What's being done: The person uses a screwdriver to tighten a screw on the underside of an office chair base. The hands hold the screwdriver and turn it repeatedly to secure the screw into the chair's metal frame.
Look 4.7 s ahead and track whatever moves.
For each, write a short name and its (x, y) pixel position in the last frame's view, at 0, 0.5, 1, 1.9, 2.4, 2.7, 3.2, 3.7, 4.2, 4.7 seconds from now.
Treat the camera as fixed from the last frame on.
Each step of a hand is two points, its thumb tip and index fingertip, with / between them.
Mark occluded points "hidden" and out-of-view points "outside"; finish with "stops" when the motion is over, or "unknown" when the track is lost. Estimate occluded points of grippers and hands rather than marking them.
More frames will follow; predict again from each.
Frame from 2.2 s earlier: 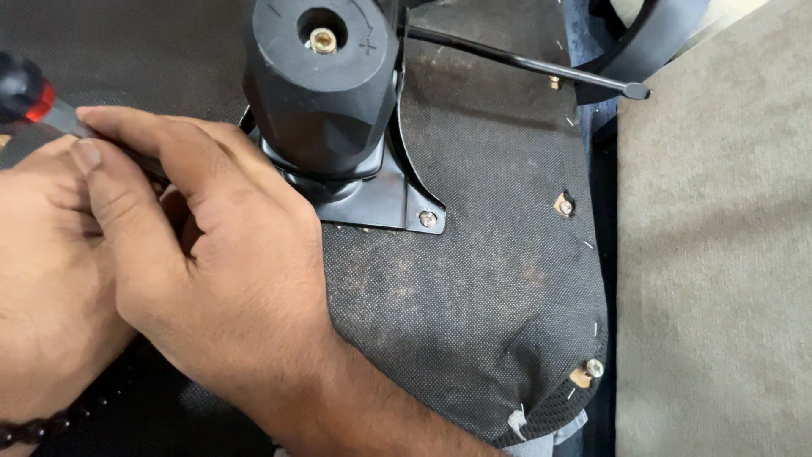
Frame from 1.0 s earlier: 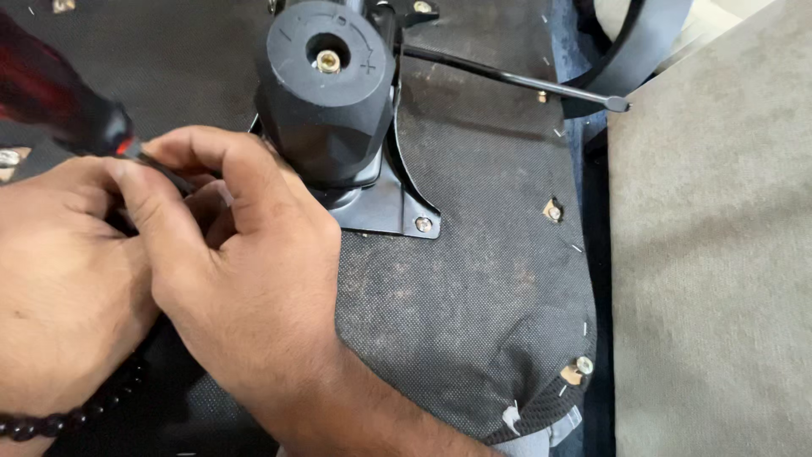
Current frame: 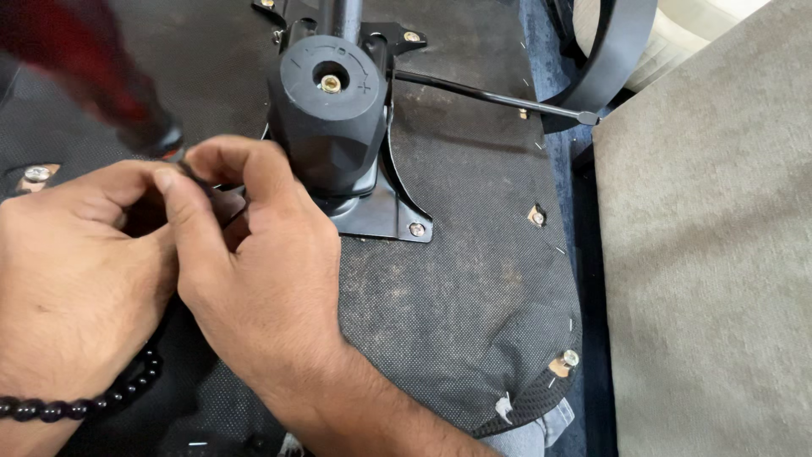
red and black screwdriver: (140, 122) (123, 120) (142, 131) (103, 116) (153, 130) (169, 150) (172, 129) (138, 143) (152, 121) (137, 127)
left hand: (210, 199)/(215, 195) (219, 194)/(191, 139) (222, 208)/(199, 176) (208, 200)/(214, 190) (216, 214)/(207, 195) (217, 226)/(200, 207) (214, 198)/(208, 191) (207, 213)/(190, 195) (217, 209)/(210, 196) (212, 205)/(194, 198)
right hand: (169, 180)/(198, 161) (174, 189)/(192, 174) (175, 186)/(182, 160) (167, 186)/(162, 149) (176, 186)/(188, 171) (174, 187)/(204, 195) (170, 183)/(191, 176) (160, 190)/(187, 185) (171, 189)/(199, 164) (163, 184)/(180, 165)

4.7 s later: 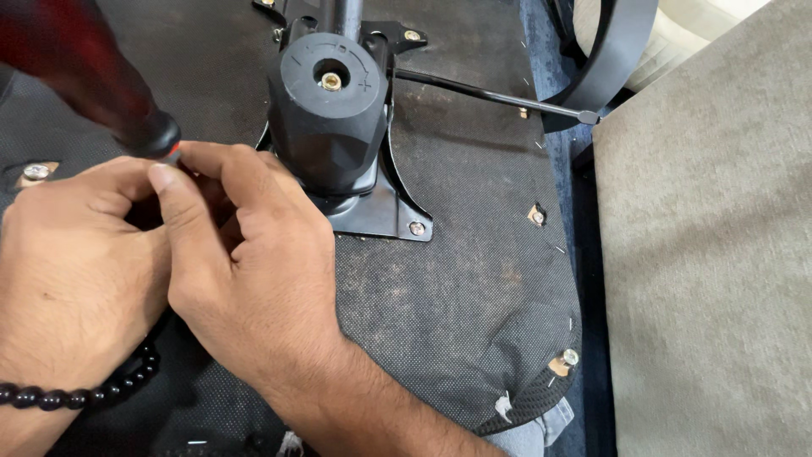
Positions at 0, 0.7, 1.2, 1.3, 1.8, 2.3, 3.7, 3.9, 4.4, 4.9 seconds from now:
red and black screwdriver: (137, 122) (151, 119) (141, 93) (141, 91) (146, 109) (131, 158) (52, 151) (67, 155) (122, 118) (189, 95)
left hand: (212, 201)/(194, 194) (196, 200)/(195, 187) (194, 198)/(204, 186) (193, 204)/(200, 192) (199, 197)/(192, 190) (154, 175)/(211, 189) (171, 206)/(188, 205) (125, 177)/(163, 176) (212, 211)/(198, 197) (231, 210)/(215, 181)
right hand: (163, 180)/(180, 160) (155, 174)/(191, 162) (142, 182)/(170, 137) (147, 184)/(190, 156) (146, 169)/(165, 156) (159, 197)/(182, 153) (89, 210)/(121, 177) (103, 219)/(117, 182) (149, 183)/(171, 161) (197, 156)/(207, 127)

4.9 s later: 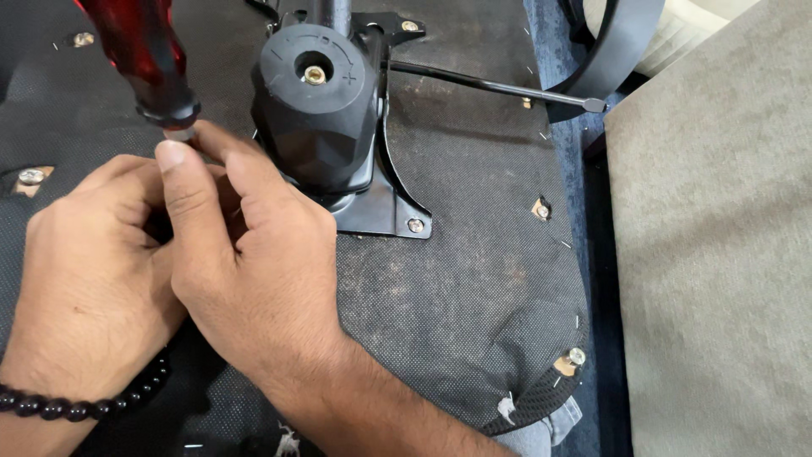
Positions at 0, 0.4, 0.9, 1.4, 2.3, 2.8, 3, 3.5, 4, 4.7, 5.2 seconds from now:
red and black screwdriver: (165, 95) (162, 91) (148, 90) (154, 96) (155, 99) (159, 100) (157, 103) (150, 112) (167, 123) (122, 130) (96, 127)
left hand: (217, 213)/(201, 184) (211, 215)/(198, 192) (207, 201)/(185, 168) (207, 197)/(193, 180) (203, 191)/(190, 189) (203, 196)/(190, 189) (200, 193)/(194, 188) (194, 194)/(186, 196) (208, 197)/(196, 184) (199, 216)/(187, 183) (164, 201)/(173, 182)
right hand: (169, 159)/(183, 129) (168, 172)/(185, 137) (163, 164)/(172, 128) (161, 170)/(175, 134) (158, 169)/(166, 130) (159, 167)/(168, 133) (158, 170)/(167, 137) (146, 174)/(156, 142) (158, 169)/(170, 173) (143, 183)/(177, 180) (120, 185)/(169, 175)

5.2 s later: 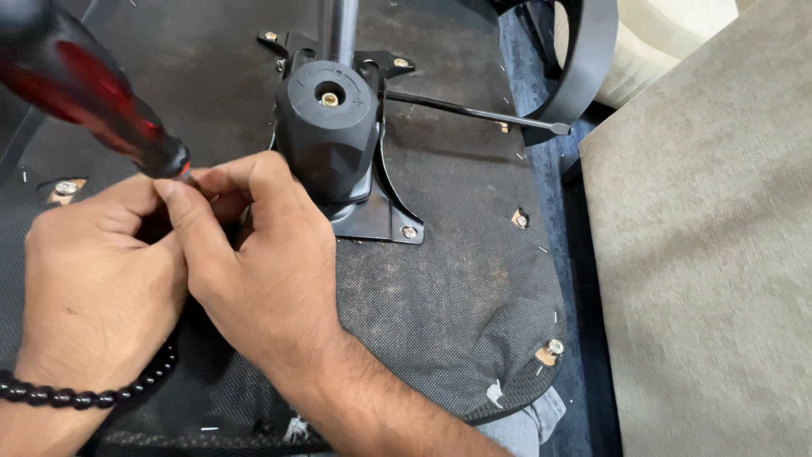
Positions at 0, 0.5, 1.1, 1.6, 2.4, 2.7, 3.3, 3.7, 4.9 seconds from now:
red and black screwdriver: (152, 145) (191, 128) (183, 135) (173, 156) (206, 157) (192, 138) (191, 129) (207, 131) (192, 138)
left hand: (199, 208)/(205, 192) (221, 214)/(224, 213) (241, 212)/(239, 192) (235, 222)/(230, 206) (220, 226)/(209, 207) (219, 206)/(207, 193) (225, 218)/(214, 199) (224, 210)/(211, 206) (223, 209)/(236, 198)
right hand: (174, 191)/(209, 184) (198, 177)/(201, 162) (201, 176)/(204, 154) (193, 186)/(201, 175) (183, 188)/(219, 207) (182, 179)/(202, 176) (193, 175)/(199, 157) (201, 182)/(216, 164) (190, 184)/(205, 154)

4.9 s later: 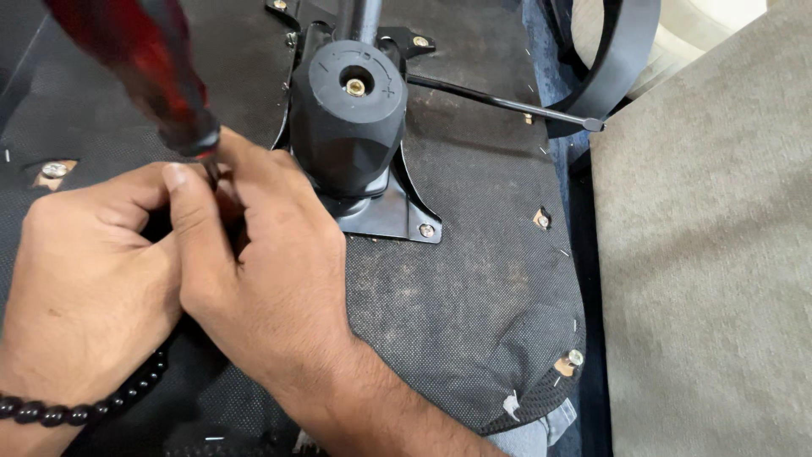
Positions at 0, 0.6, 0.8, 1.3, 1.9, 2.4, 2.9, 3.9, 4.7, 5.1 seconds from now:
red and black screwdriver: (183, 119) (156, 139) (144, 137) (184, 96) (223, 109) (180, 137) (173, 118) (154, 147) (138, 143) (199, 118)
left hand: (218, 201)/(232, 188) (200, 209)/(203, 212) (199, 208)/(192, 201) (195, 198)/(217, 197) (202, 202)/(212, 184) (213, 201)/(188, 205) (233, 184)/(205, 184) (218, 207)/(196, 193) (213, 187)/(200, 197) (247, 186)/(216, 189)
right hand: (179, 177)/(198, 140) (156, 188)/(202, 186) (146, 193)/(167, 180) (157, 182)/(195, 144) (172, 174)/(190, 148) (168, 183)/(185, 182) (195, 189)/(215, 158) (180, 182)/(204, 179) (180, 186)/(192, 163) (212, 161)/(214, 135)

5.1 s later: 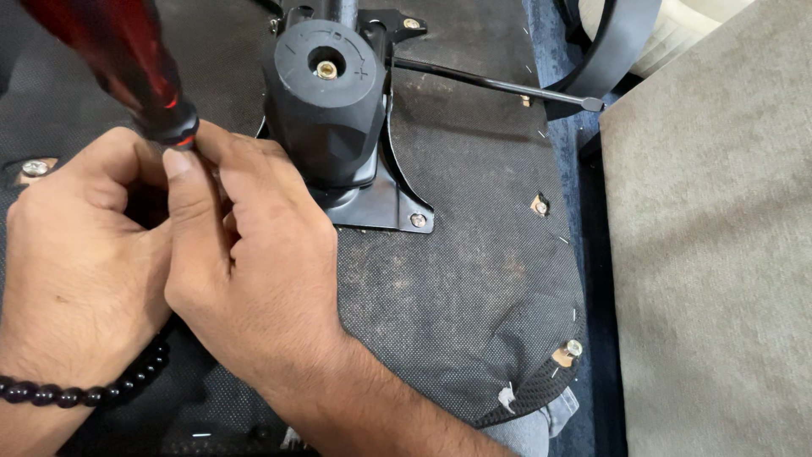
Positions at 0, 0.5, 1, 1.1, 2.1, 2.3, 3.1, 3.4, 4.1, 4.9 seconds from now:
red and black screwdriver: (161, 112) (156, 117) (182, 104) (181, 104) (119, 138) (106, 129) (123, 103) (136, 98) (71, 138) (104, 137)
left hand: (222, 183)/(191, 187) (226, 187)/(183, 194) (227, 190)/(191, 202) (215, 185)/(186, 201) (200, 189)/(188, 187) (194, 184)/(187, 175) (204, 189)/(196, 181) (207, 186)/(206, 189) (187, 207)/(180, 204) (186, 199)/(182, 198)
right hand: (169, 157)/(175, 129) (168, 161)/(184, 148) (192, 174)/(206, 133) (173, 169)/(210, 138) (141, 178)/(152, 152) (140, 176)/(143, 149) (171, 171)/(169, 134) (176, 174)/(178, 143) (134, 185)/(141, 164) (130, 189)/(149, 169)

